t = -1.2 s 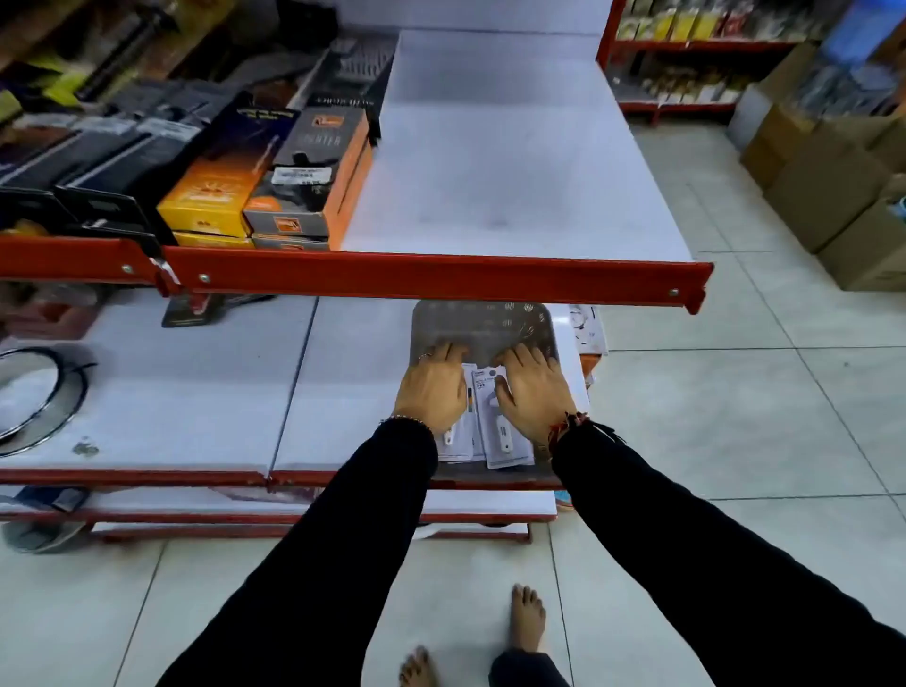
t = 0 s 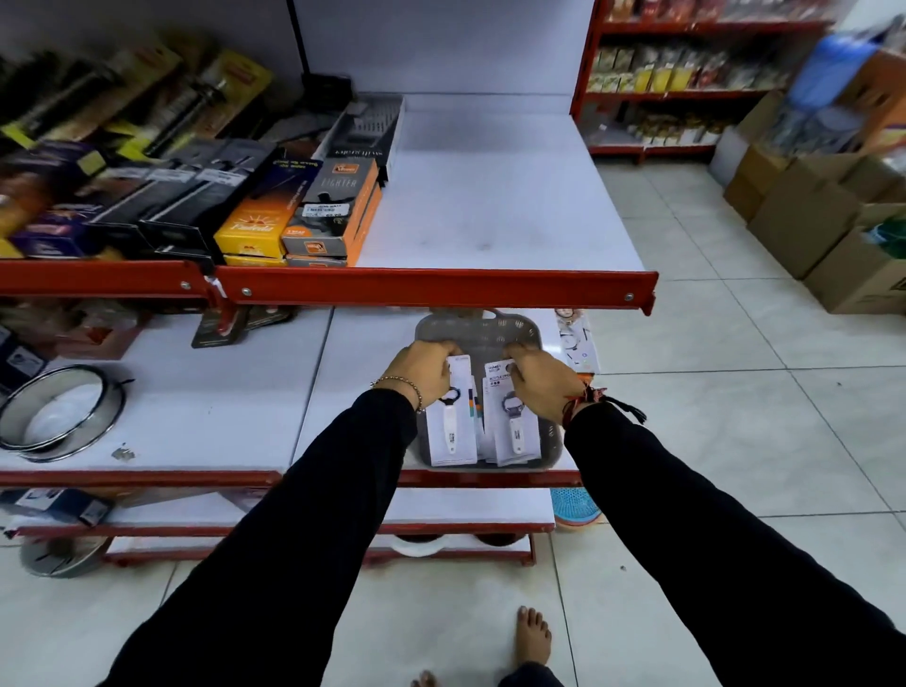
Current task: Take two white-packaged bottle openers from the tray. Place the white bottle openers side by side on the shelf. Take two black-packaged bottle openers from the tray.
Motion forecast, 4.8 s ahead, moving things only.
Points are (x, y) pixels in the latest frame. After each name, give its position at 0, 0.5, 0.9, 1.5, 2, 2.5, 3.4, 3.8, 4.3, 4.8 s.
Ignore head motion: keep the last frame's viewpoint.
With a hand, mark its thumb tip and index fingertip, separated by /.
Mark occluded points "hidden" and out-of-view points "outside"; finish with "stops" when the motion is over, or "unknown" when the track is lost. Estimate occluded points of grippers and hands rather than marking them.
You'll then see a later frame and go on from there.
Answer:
carded white-handled bottle opener: (452, 412) (420, 369) (403, 178) (415, 221) (416, 236) stops
carded white-handled bottle opener: (512, 412) (510, 367) (505, 169) (477, 219) (477, 241) stops
carded black round-handled bottle opener: hidden (503, 423) (503, 423) (503, 423) (503, 423) (503, 423) (503, 423) (503, 423) (508, 411) (548, 400)
left hand: (439, 363)/(455, 355) (411, 303)/(430, 274) (393, 106)/(414, 67) (411, 174)/(425, 157) (414, 207)/(424, 195) (439, 229)/(447, 216) (458, 396)/(457, 369) (459, 391)/(457, 371) (456, 368)/(470, 364) (460, 333)/(481, 322)
right hand: (517, 367)/(503, 356) (520, 281)/(500, 266) (534, 81)/(514, 73) (484, 169)/(475, 166) (469, 200)/(469, 191) (495, 243)/(490, 235) (509, 391)/(510, 373) (503, 383)/(508, 374) (519, 365)/(507, 357) (562, 333)/(544, 317)

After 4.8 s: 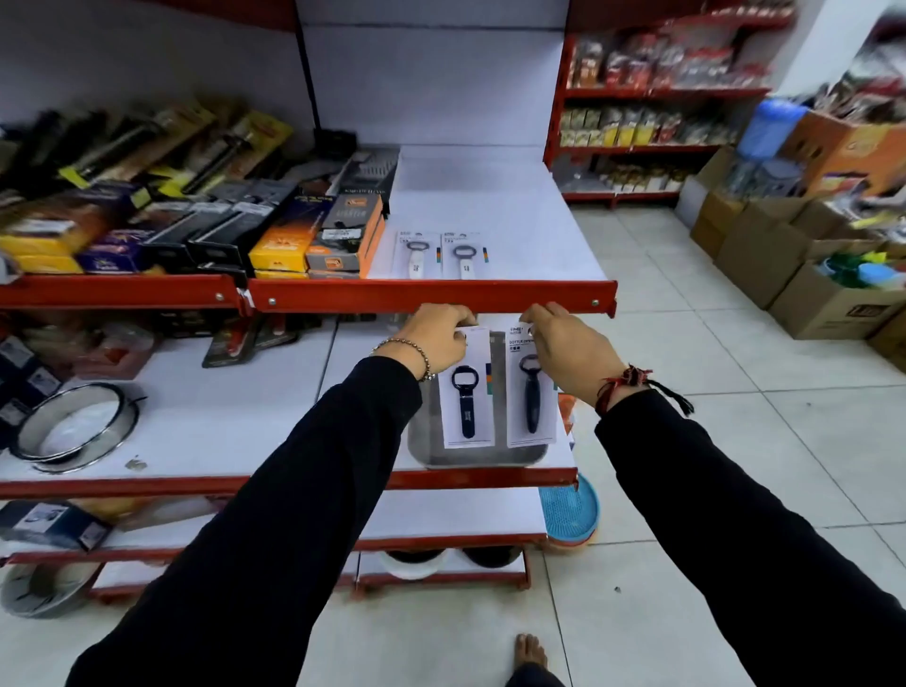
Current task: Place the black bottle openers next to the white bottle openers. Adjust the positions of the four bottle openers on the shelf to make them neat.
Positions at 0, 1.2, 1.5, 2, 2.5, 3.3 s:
carded black flat-handled bottle opener: (466, 390) (521, 242) (517, 264) stops
carded black round-handled bottle opener: (531, 385) (569, 244) (566, 264) stops
left hand: (455, 332)/(473, 325) (507, 200)/(522, 205) (507, 223)/(518, 218) (484, 206)/(492, 197) (417, 272)/(424, 242) (503, 249)/(493, 224)
right hand: (541, 329)/(525, 318) (569, 198)/(554, 197) (562, 227)/(547, 226) (532, 207)/(523, 203) (470, 268)/(462, 245) (540, 238)/(527, 213)

